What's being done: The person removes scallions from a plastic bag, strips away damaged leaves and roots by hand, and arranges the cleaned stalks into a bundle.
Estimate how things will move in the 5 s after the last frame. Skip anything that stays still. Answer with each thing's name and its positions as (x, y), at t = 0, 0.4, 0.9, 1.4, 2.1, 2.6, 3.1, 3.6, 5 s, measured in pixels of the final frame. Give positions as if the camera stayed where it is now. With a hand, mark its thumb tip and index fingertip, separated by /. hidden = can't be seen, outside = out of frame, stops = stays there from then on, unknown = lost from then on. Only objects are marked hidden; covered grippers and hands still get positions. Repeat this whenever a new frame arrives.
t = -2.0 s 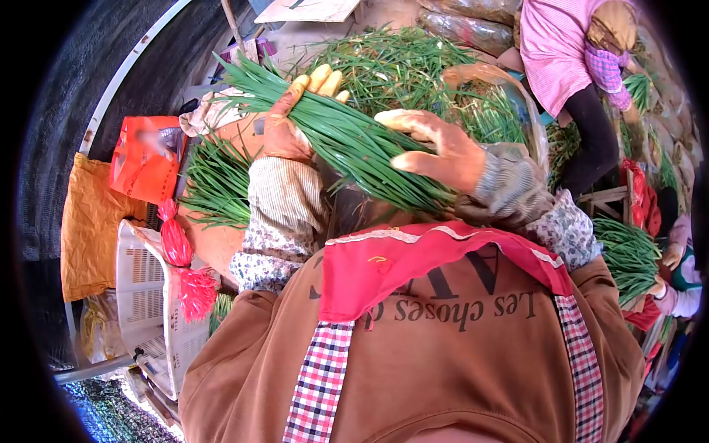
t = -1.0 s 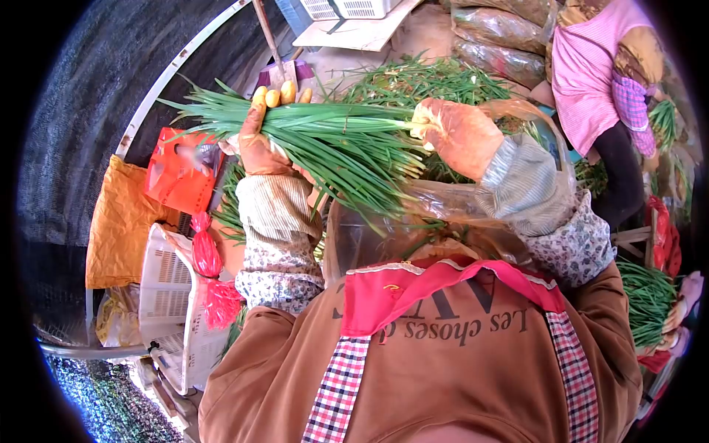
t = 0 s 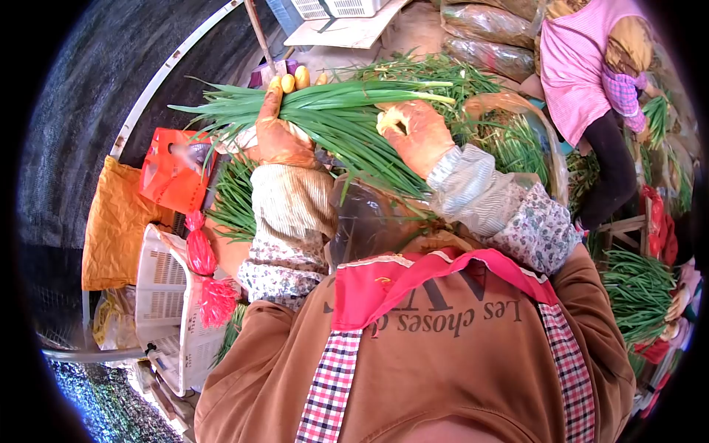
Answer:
bunch of green scallions: (327, 122) (330, 112) (299, 111) (307, 93) (335, 104) (314, 102) (333, 119) (328, 133) (310, 101)
left hand: (272, 88)/(277, 83) (257, 87)/(268, 81) (229, 96)/(236, 91) (271, 66)/(282, 62) (288, 77)/(289, 76) (229, 95)/(237, 90) (226, 107)/(236, 93) (218, 110)/(227, 95) (214, 94)/(222, 82)
right hand: (384, 128)/(385, 125) (404, 135)/(409, 128) (519, 89)/(506, 82) (354, 135)/(358, 112) (424, 105)/(415, 105) (477, 116)/(481, 94) (438, 110)/(424, 93) (427, 120)/(420, 111) (498, 116)/(500, 113)

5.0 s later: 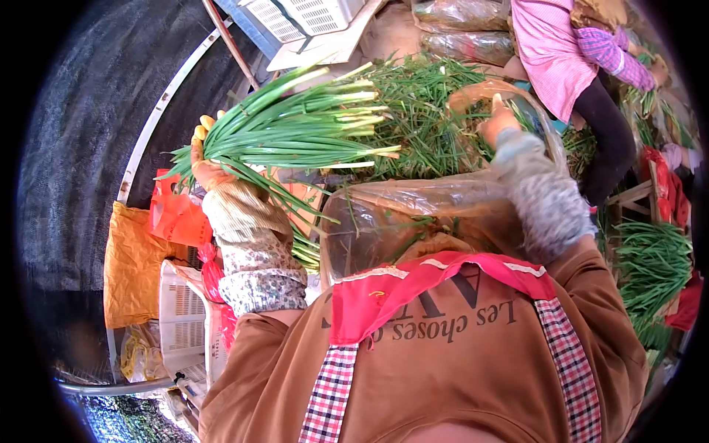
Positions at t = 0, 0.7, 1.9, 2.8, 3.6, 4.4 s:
bunch of green scallions: (282, 131) (299, 123) (292, 135) (299, 127) (291, 119) (357, 75)
left hand: (194, 141)/(199, 129) (218, 109)/(228, 96) (201, 121)/(210, 113) (214, 111)/(226, 99) (204, 112)/(214, 99) (376, 45)/(372, 39)
right hand: (476, 108)/(479, 104) (417, 94)/(403, 109) (385, 139)/(371, 127) (392, 128)/(392, 120) (415, 132)/(421, 116) (372, 116)/(401, 72)

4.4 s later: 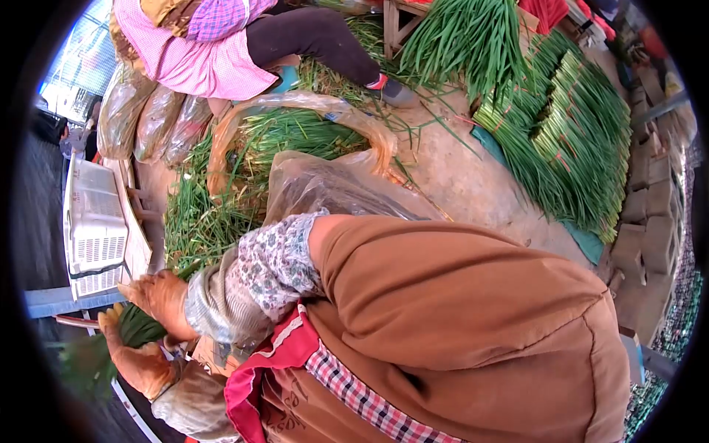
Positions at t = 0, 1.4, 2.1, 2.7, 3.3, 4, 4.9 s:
bunch of green scallions: (127, 332) (239, 405) (244, 404) (248, 383) (260, 370) (251, 394) (243, 418)
left hand: (108, 320)/(107, 308) (224, 421)/(221, 413) (230, 414)/(231, 407) (233, 411)/(231, 405) (253, 403)/(248, 396) (241, 419)/(237, 412) (246, 437)/(240, 430)
right hand: (160, 326)/(134, 289) (238, 368)/(237, 352) (264, 382)/(254, 374) (160, 326)/(154, 322) (261, 335)/(254, 323) (216, 296)/(212, 298) (229, 319)/(241, 316)

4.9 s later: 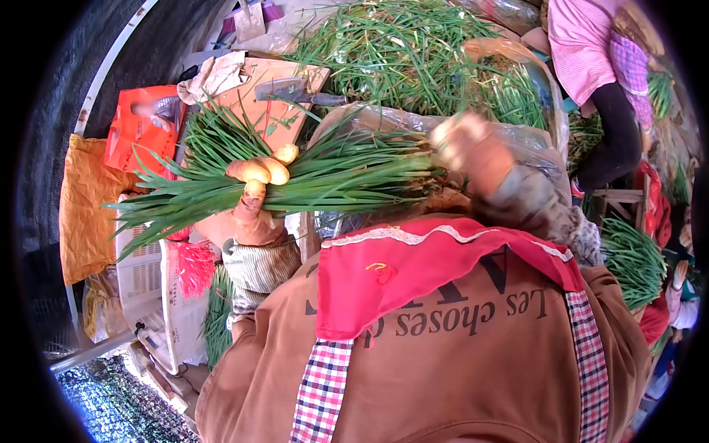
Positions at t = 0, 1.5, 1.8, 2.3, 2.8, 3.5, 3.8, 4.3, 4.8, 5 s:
bunch of green scallions: (297, 181) (302, 180) (299, 188) (307, 179) (303, 180) (297, 181) (304, 179) (287, 171) (252, 147) (233, 144)
left hand: (255, 198)/(259, 178) (267, 198)/(269, 183) (266, 204)/(271, 184) (249, 193)/(253, 183) (254, 193)/(256, 180) (250, 188)/(251, 170) (257, 192)/(256, 184) (215, 185)/(220, 181) (149, 172)/(160, 160) (141, 162)/(150, 147)
right hand: (451, 126)/(444, 137) (436, 127)/(429, 116) (383, 161)/(377, 153) (492, 79)/(480, 78) (400, 154)/(402, 141) (399, 160)/(399, 153) (426, 133)/(415, 119) (415, 120)/(396, 105) (489, 52)/(478, 58) (479, 56)/(479, 39)

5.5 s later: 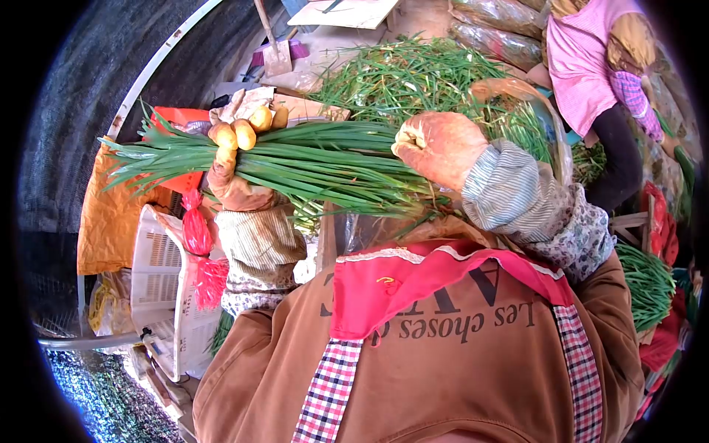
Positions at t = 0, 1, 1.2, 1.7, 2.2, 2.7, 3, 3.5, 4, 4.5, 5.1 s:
bunch of green scallions: (282, 161) (241, 138) (274, 90) (432, 104) (409, 116) (412, 121) (397, 118) (397, 115) (383, 97) (384, 87) (344, 79)
left hand: (224, 159)/(230, 149) (233, 120)/(245, 105) (275, 53)/(285, 49) (360, 40)/(369, 18) (423, 185)/(437, 167) (421, 208)/(441, 183) (420, 223)/(445, 203) (431, 228)/(452, 206) (423, 212)/(445, 184) (424, 198)/(442, 167) (388, 162)/(403, 137)
right hand: (402, 149)/(412, 147) (465, 123)/(465, 112) (409, 146)/(416, 55) (419, 79)/(400, 79) (426, 125)/(405, 116) (424, 173)/(423, 136) (424, 166)/(409, 140) (435, 159)/(443, 135) (435, 121)/(441, 54) (427, 100)/(430, 98) (457, 68)/(447, 45)

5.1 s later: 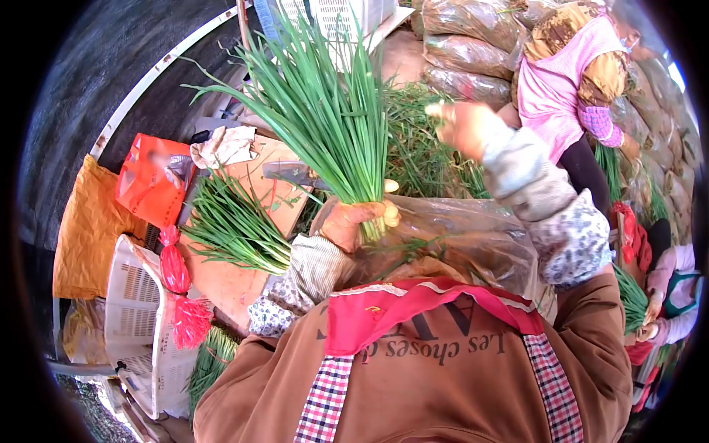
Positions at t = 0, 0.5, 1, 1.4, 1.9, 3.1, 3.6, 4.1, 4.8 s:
bunch of green scallions: (338, 131) (335, 122) (334, 125) (342, 114) (353, 101) (332, 134) (357, 146) (339, 124) (418, 175)
left hand: (378, 210)/(389, 186) (380, 212)/(390, 190) (379, 210)/(388, 189) (387, 206)/(389, 190) (387, 199)/(387, 190) (278, 196)/(270, 187) (294, 189)/(281, 178) (280, 182)/(273, 175) (409, 268)/(420, 238)
right hand: (439, 123)/(430, 101) (400, 132)/(397, 141) (421, 143)/(422, 135) (374, 114)/(378, 87) (384, 66)/(391, 44) (481, 87)/(471, 76) (376, 145)/(378, 132) (446, 151)/(449, 130) (409, 249)/(393, 220)

